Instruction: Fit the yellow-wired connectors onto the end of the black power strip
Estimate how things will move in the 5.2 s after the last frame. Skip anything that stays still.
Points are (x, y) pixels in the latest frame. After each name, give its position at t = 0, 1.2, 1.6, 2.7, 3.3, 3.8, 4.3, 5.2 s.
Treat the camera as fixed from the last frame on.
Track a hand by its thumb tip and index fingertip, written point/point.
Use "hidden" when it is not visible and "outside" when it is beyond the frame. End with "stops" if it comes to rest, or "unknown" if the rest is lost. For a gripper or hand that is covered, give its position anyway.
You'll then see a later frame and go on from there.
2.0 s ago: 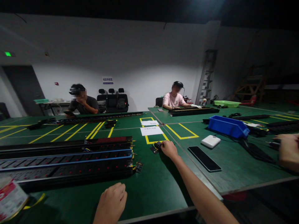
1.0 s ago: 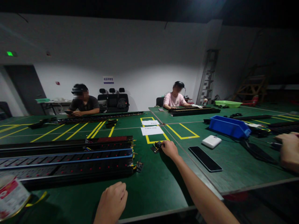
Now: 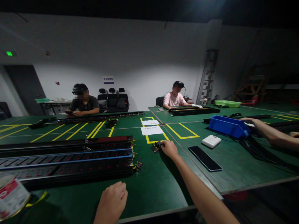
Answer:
right hand: (164, 145)/(162, 146) (164, 145)/(162, 146) (164, 145)/(162, 145) (164, 145)/(162, 145) (164, 145)/(162, 146) (164, 145)/(162, 146) (164, 145)/(162, 146) (168, 141)/(166, 138)

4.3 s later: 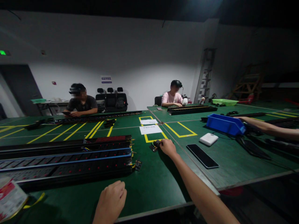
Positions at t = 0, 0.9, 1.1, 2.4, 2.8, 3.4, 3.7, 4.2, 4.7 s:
black connector module with yellow wires: (157, 143) hidden hidden hidden (162, 137) (154, 143) (149, 150) (146, 151) (144, 150)
right hand: (162, 144)/(161, 145) (167, 140)/(165, 137) (169, 141)/(168, 137) unknown

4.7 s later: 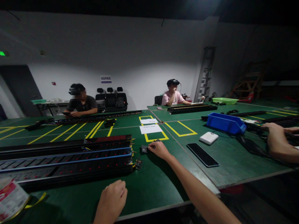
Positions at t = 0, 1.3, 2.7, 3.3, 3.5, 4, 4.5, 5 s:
black connector module with yellow wires: (144, 149) (144, 149) (138, 156) (137, 157) (136, 159) (135, 156) stops
left hand: (120, 187)/(121, 197) (126, 163)/(125, 170) (132, 150)/(133, 152) (133, 145)/(132, 149) (133, 144)/(132, 150) (131, 145)/(130, 148) (124, 150)/(124, 153) (124, 150)/(124, 153)
right hand: (149, 147)/(148, 148) (149, 153)/(145, 153) (146, 158)/(141, 159) (141, 148)/(138, 150) (139, 148)/(135, 151) (145, 143)/(142, 146) (149, 142)/(147, 144) (149, 143)/(147, 145)

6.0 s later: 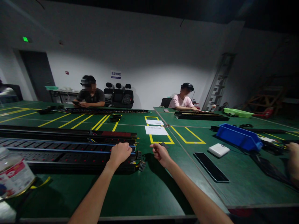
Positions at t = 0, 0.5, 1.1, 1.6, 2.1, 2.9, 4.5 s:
black connector module with yellow wires: (160, 149) (160, 149) (160, 149) (160, 149) (160, 149) (160, 149) (167, 145)
right hand: (153, 145)/(151, 146) (156, 142)/(154, 145) (164, 144)/(164, 144) (167, 141)/(167, 144) (163, 147)/(161, 147) (164, 145)/(163, 147) (168, 139)/(168, 143)

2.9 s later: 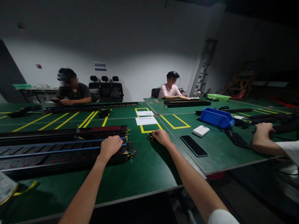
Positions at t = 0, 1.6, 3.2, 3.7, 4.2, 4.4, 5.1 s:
black connector module with yellow wires: (151, 136) (156, 130) stops
black connector module with yellow wires: (149, 138) (156, 133) (154, 132) (153, 132) (152, 132) (152, 132) (155, 132)
right hand: (154, 134)/(153, 136) (158, 128)/(157, 131) stops

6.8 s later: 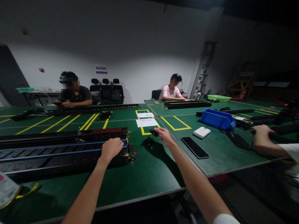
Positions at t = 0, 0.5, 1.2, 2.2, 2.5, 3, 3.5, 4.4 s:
black connector module with yellow wires: (151, 137) (151, 135) (150, 130) (157, 130) (158, 131) (161, 132) stops

